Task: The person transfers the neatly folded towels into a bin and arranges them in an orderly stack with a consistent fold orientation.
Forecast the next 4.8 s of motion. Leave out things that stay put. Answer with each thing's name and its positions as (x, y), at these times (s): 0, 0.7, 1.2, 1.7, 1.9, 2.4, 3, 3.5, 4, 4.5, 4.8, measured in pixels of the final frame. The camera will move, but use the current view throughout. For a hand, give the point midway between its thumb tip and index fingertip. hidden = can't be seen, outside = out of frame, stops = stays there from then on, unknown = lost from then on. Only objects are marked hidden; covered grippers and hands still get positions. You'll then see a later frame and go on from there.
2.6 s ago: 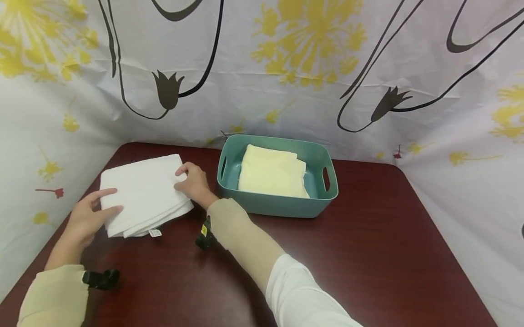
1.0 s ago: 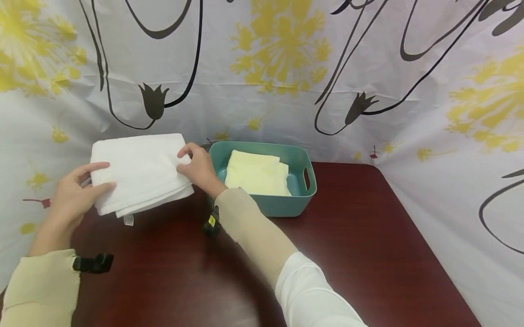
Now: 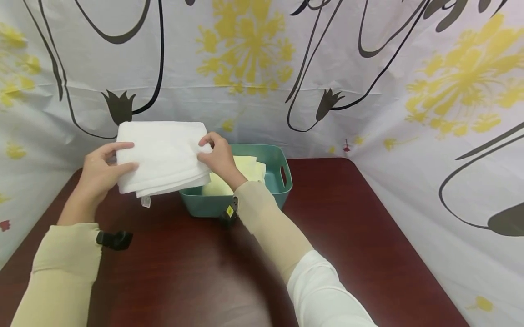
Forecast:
folded white towels: (163, 157) (192, 152) (210, 150) (229, 148) (237, 150) (254, 152) (246, 158) (241, 163) (240, 165) (238, 166) (237, 168)
left hand: (140, 153) (171, 148) (190, 144) (211, 142) (219, 143) (236, 144) (231, 149) (225, 156) (223, 164) (220, 168) (220, 171)
right hand: (205, 150) (231, 147) (247, 147) (265, 146) (272, 146) (288, 149) (280, 151) (271, 155) (268, 160) (264, 167) (264, 170)

